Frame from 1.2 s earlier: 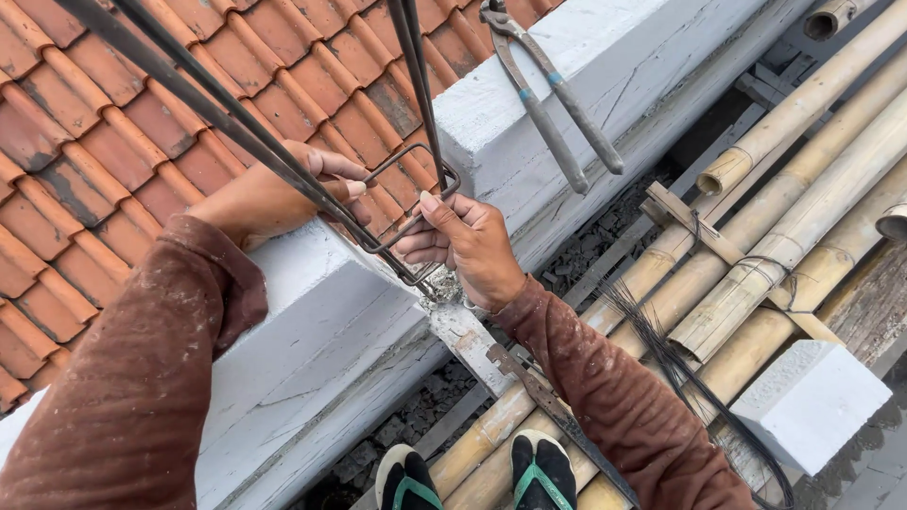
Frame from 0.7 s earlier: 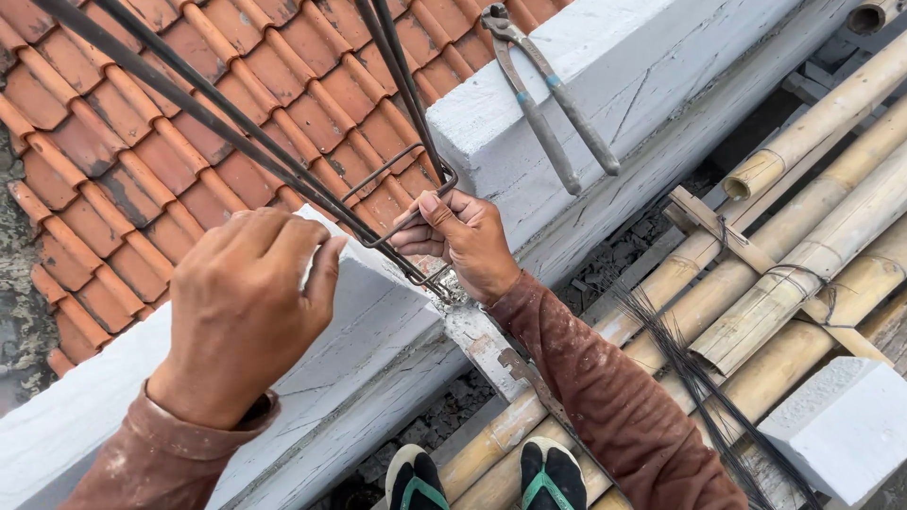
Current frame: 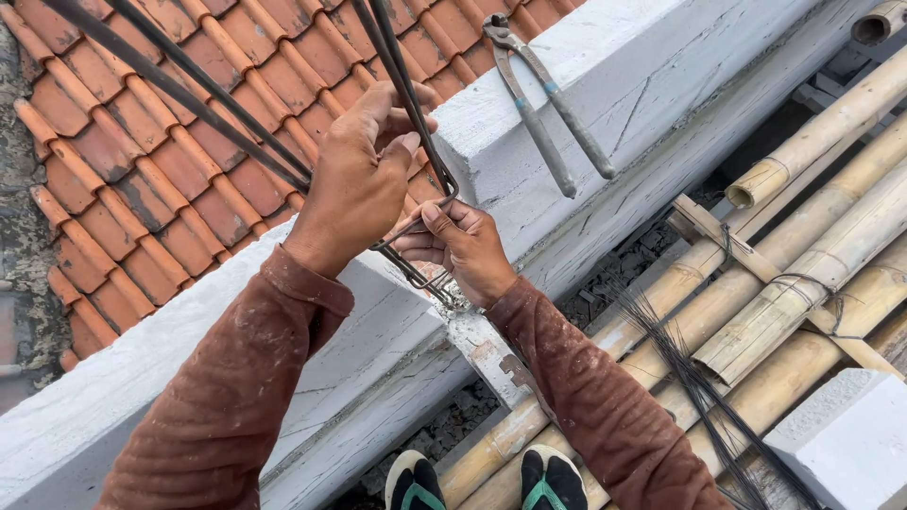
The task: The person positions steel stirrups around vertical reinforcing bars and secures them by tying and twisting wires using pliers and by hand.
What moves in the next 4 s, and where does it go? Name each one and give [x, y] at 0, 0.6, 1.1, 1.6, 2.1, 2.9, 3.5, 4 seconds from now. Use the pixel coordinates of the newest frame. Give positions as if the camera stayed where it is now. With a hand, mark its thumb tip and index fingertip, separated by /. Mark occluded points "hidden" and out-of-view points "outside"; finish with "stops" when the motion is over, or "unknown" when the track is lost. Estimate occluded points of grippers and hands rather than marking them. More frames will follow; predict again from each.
rectangular steel stirrup: [404, 195] [422, 184] [398, 201] [399, 197] stops
left hand: [413, 138]/[431, 99] [382, 64]/[426, 67] [273, 147]/[289, 141] [386, 185]/[399, 180] [387, 185]/[377, 201] [367, 191]/[391, 194] [381, 175]/[393, 189] [378, 182]/[386, 189]
right hand: [432, 204]/[415, 217] [436, 198]/[421, 211] [428, 204]/[417, 215] [413, 223]/[399, 220] [395, 250]/[388, 252] [388, 252]/[383, 255] [380, 137]/[409, 137] [388, 137]/[396, 124]

